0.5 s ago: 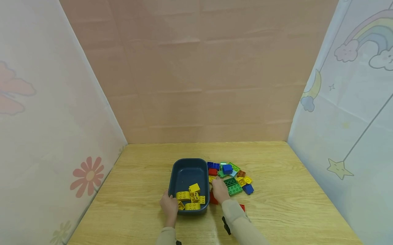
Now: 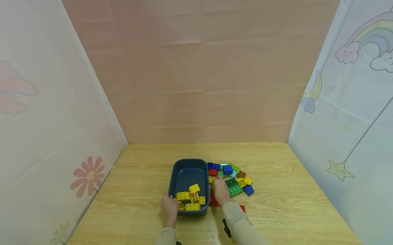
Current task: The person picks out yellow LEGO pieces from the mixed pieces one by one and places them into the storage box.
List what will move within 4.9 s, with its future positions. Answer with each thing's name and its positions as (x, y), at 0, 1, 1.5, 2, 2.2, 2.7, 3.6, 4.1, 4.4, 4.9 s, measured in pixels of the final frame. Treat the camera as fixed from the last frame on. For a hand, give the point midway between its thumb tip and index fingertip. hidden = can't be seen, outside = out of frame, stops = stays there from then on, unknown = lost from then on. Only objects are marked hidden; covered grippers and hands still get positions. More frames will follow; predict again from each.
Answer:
small yellow LEGO brick: (216, 178) (194, 181) (192, 187) stops
small yellow LEGO brick: hidden (223, 188) (223, 188) (223, 188) (223, 188) (222, 186) (220, 184) (220, 176) (211, 172) (201, 183)
right hand: (218, 186) (196, 185) (194, 190) (192, 190) (191, 188) (209, 177) (220, 190) (220, 183) (211, 178) (202, 189)

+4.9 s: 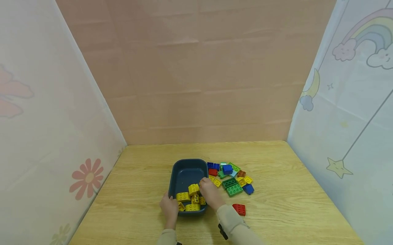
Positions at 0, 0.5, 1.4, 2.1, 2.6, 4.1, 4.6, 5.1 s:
small yellow LEGO brick: (201, 183) (199, 194) (201, 195) (201, 195) (201, 195) hidden hidden hidden
tall yellow square LEGO brick: (241, 182) (241, 182) (241, 182) (241, 179) (242, 181) (200, 195) stops
right hand: (202, 189) (203, 198) (222, 184) (244, 184) (245, 188) (203, 198) (233, 180) (248, 184)

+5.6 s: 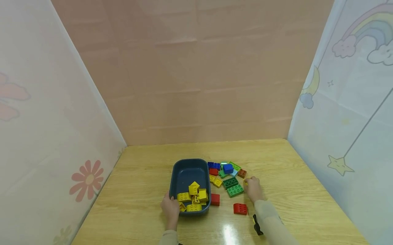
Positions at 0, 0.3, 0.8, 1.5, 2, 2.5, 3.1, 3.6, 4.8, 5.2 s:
flat yellow square LEGO piece: (246, 182) (247, 181) (246, 180) (220, 168) (188, 184) (185, 200) (188, 203) stops
right hand: (249, 186) (249, 188) (250, 186) (222, 174) (192, 192) (188, 207) (191, 200) (213, 183) (217, 193) (218, 193)

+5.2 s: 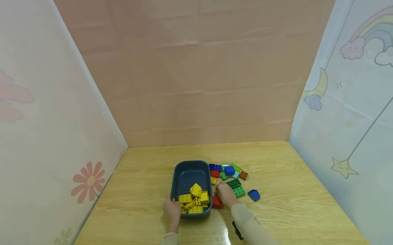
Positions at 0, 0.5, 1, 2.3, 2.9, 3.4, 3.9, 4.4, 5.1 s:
yellow square LEGO piece: (218, 184) (218, 179) (205, 178) (193, 198) stops
yellow square LEGO piece: (214, 181) (214, 181) (214, 181) (214, 181) (214, 181) (214, 182) (214, 188) (216, 188) (212, 176)
right hand: (219, 195) (220, 187) (205, 183) (198, 190) (220, 183) (214, 188) (215, 193) (218, 192) (212, 179)

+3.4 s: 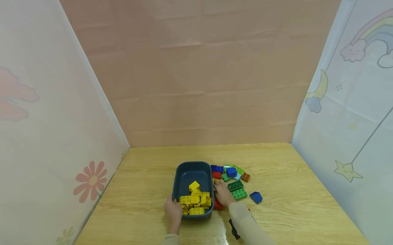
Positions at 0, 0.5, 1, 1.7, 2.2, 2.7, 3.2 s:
yellow square LEGO piece: (216, 183) (216, 190) (218, 190) (214, 178) (202, 183) (198, 192) (198, 196)
right hand: (215, 189) (217, 195) (219, 194) (213, 180) (202, 188) (198, 198) (198, 201)

